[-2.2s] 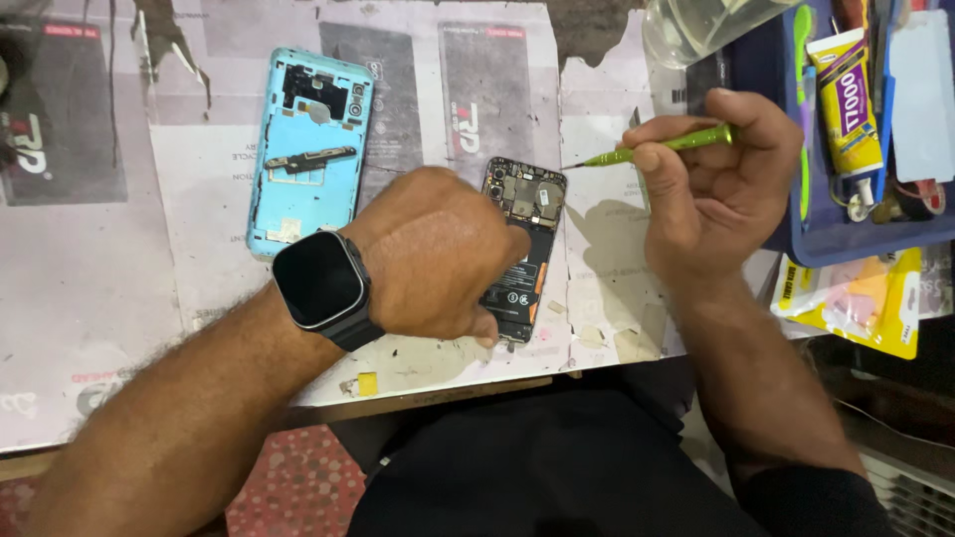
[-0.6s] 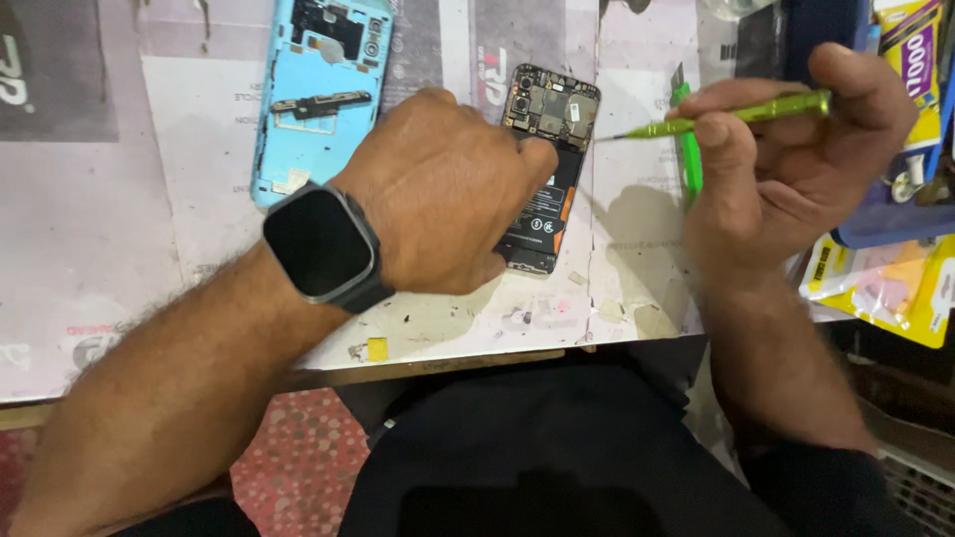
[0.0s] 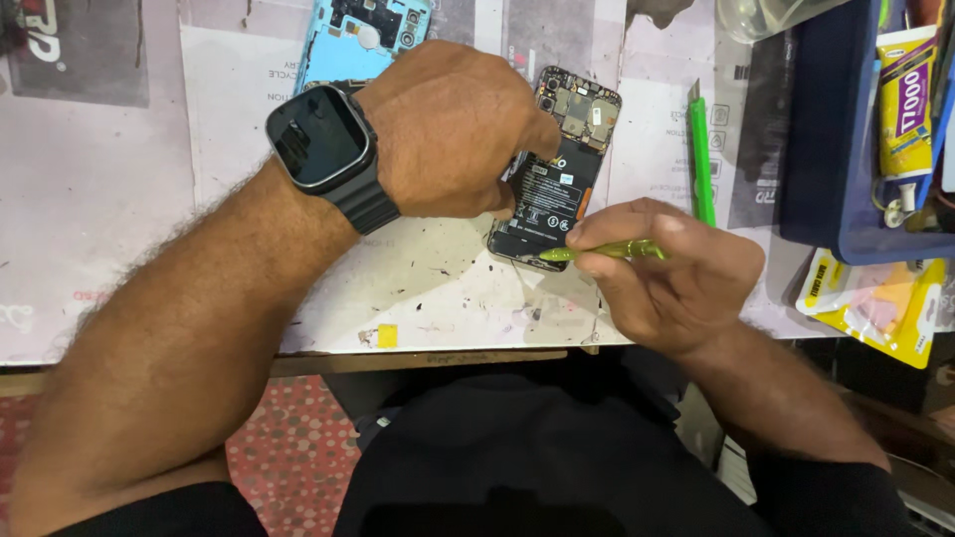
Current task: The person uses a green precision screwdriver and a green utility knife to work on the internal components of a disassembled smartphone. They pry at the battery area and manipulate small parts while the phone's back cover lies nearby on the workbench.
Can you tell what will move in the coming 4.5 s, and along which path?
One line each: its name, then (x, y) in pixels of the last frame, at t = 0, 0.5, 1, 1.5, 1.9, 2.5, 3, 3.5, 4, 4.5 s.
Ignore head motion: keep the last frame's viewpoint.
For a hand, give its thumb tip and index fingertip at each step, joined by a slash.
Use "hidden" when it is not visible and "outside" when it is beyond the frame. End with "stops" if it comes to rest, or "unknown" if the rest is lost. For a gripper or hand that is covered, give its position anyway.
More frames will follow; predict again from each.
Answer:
green precision screwdriver: (600, 251) (596, 248) (568, 285) (542, 274) (562, 275) (571, 276) (562, 273) (554, 256) (550, 253) (542, 251)
left hand: (495, 200)/(542, 150) (496, 200)/(543, 146) (503, 203)/(541, 147) (499, 206)/(539, 152) (506, 188)/(554, 150) (514, 192)/(563, 136) (513, 183)/(569, 150) (499, 184)/(545, 135) (502, 187)/(542, 134) (502, 192)/(543, 137)
right hand: (585, 256)/(669, 209) (582, 258)/(655, 200) (561, 327)/(582, 284) (549, 310)/(568, 293) (566, 311)/(573, 305) (583, 313)/(584, 316) (571, 309)/(578, 306) (575, 277)/(581, 264) (571, 259)/(576, 253) (582, 253)/(578, 244)

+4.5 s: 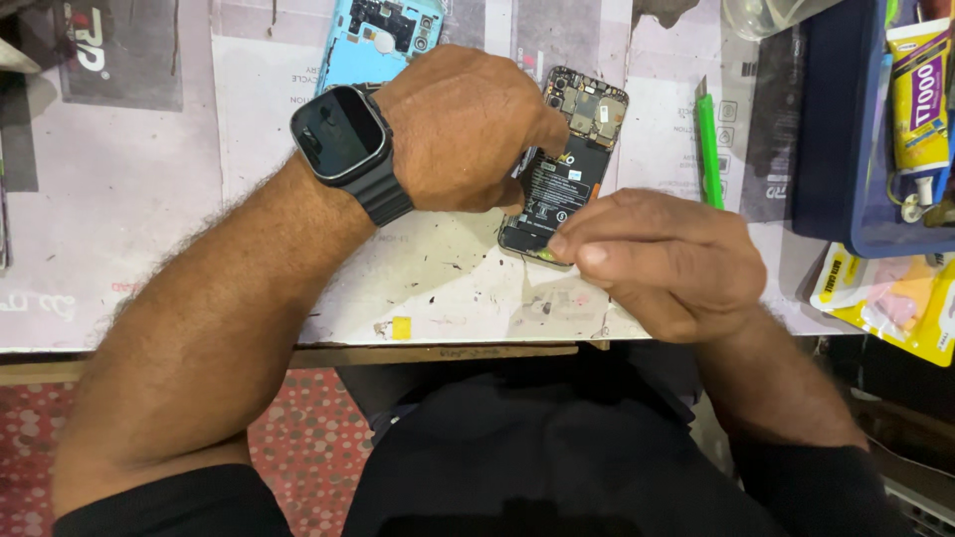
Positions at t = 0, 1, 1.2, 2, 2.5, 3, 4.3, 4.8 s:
green precision screwdriver: (548, 257) (561, 261) (558, 263) (553, 256) (577, 253) (591, 249) (691, 174) (690, 175)
left hand: (510, 202)/(549, 149) (507, 203)/(557, 148) (507, 201)/(555, 146) (512, 203)/(560, 147) (506, 198)/(558, 150) (512, 188)/(531, 181) (315, 29)/(330, 26) (375, 42)/(379, 37)
right hand: (587, 259)/(581, 249) (574, 291)/(577, 272) (582, 289)/(588, 272) (591, 258)/(584, 246) (608, 239)/(602, 232) (608, 234)/(615, 217) (730, 174)/(788, 126) (716, 171)/(774, 129)

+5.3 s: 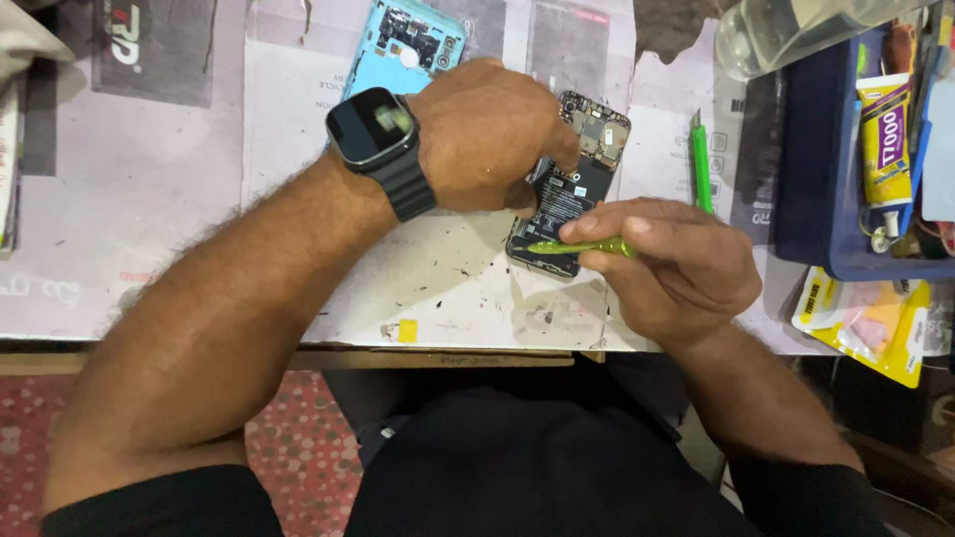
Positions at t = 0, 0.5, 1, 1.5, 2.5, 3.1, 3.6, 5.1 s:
green precision screwdriver: (585, 246) (581, 240) (583, 242) (555, 250) hidden hidden hidden (545, 245)
left hand: (525, 206)/(569, 163) (528, 207)/(572, 165) (529, 212)/(570, 164) (526, 195)/(569, 162) (526, 187)/(586, 156) (537, 192)/(587, 154) (534, 195)/(583, 153) (525, 199)/(566, 161)
right hand: (593, 252)/(632, 222) (594, 243)/(631, 214) (591, 251)/(624, 218) (557, 285)/(585, 248) (553, 271)/(545, 262) (562, 285)/(565, 271) (573, 267)/(567, 267) (574, 249)/(565, 233)

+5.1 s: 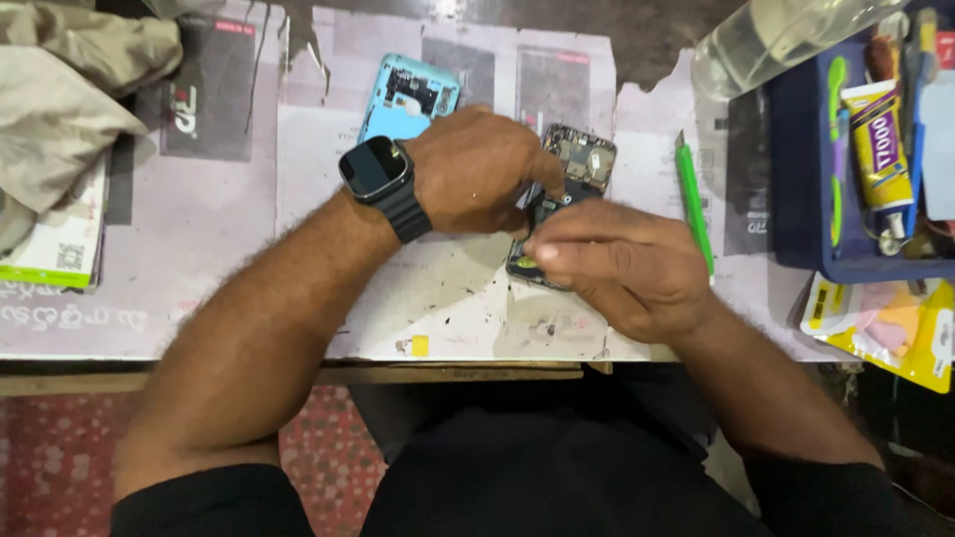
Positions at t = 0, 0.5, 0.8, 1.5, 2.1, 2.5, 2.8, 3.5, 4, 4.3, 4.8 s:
green precision screwdriver: (527, 264) (526, 260) (528, 256) (524, 262) (519, 270) (523, 267) (526, 265) (532, 261) (570, 227) (590, 213) (634, 179)
left hand: (519, 231)/(553, 195) (517, 231)/(552, 193) (519, 232)/(551, 194) (519, 233)/(551, 196) (516, 235)/(551, 198) (519, 220)/(564, 186) (520, 229)/(562, 191) (515, 225)/(555, 197) (491, 235)/(513, 219) (491, 221)/(492, 223) (358, 160)/(358, 154)
right hand: (556, 267)/(540, 251) (545, 274)/(538, 259) (552, 268)/(544, 246) (543, 279)/(537, 260) (535, 283)/(525, 270) (542, 286)/(536, 266) (544, 291)/(536, 280) (551, 258)/(539, 236) (594, 230)/(603, 189) (615, 214)/(638, 174) (656, 175)/(695, 130)

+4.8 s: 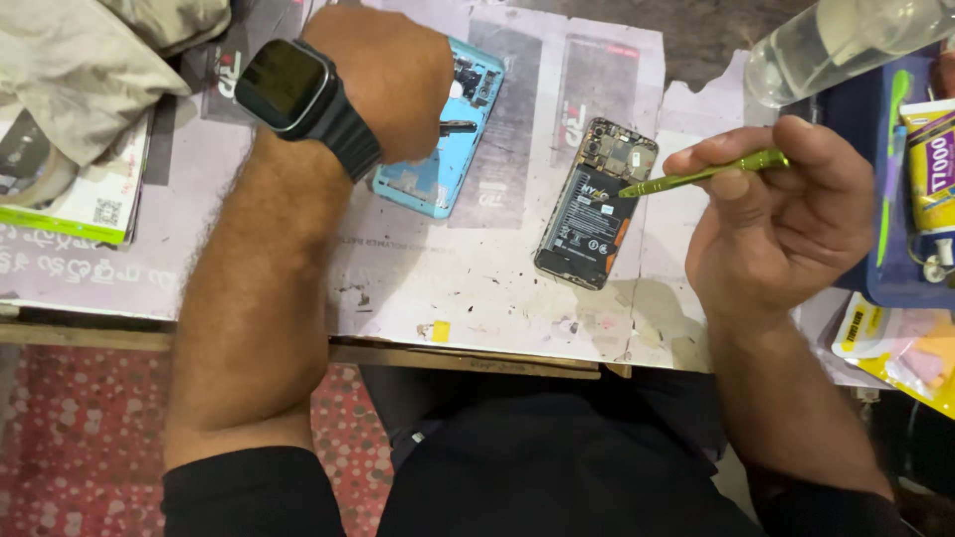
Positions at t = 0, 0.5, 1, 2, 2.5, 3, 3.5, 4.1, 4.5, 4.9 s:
green precision screwdriver: (701, 175) (679, 279) (659, 285) (613, 297) (599, 293) hidden hidden (604, 291) (605, 293) (610, 296)
left hand: (395, 126)/(396, 119) (556, 231)/(588, 178) (556, 259)/(587, 211) (557, 258)/(587, 207) stops
right hand: (727, 173)/(784, 126) (684, 280)/(731, 250) (658, 291)/(702, 255) (620, 325)/(631, 299) (616, 339)/(623, 314) (617, 303)/(614, 296) (626, 297)/(622, 288) (627, 309)/(628, 296) (627, 311)/(628, 301) (619, 332)/(629, 314)

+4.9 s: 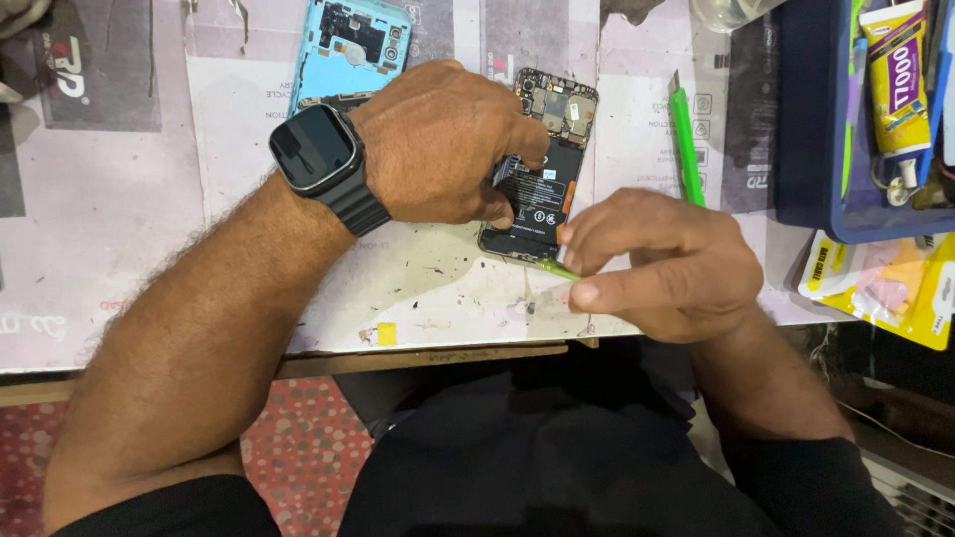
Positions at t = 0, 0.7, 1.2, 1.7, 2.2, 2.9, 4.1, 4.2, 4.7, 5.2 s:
green precision screwdriver: (560, 268) (561, 259) (564, 266) (567, 269) (567, 263) (568, 259) (605, 219) (624, 202) (616, 181) (645, 174)
left hand: (503, 221)/(530, 161) (508, 207)/(538, 146) (506, 206)/(541, 143) (508, 213)/(542, 151) (510, 212)/(546, 150) (507, 205)/(548, 140) (511, 196)/(532, 173) (513, 200)/(531, 168) (492, 153)/(512, 128) (492, 226)/(512, 177)
right hand: (575, 306)/(580, 287) (590, 282)/(590, 273) (584, 295)/(595, 276) (590, 291)/(591, 279) (591, 276)/(588, 268) (587, 286)/(598, 279) (616, 215)/(642, 183) (623, 203)/(660, 161) (594, 194)/(627, 160) (608, 192)/(684, 137)

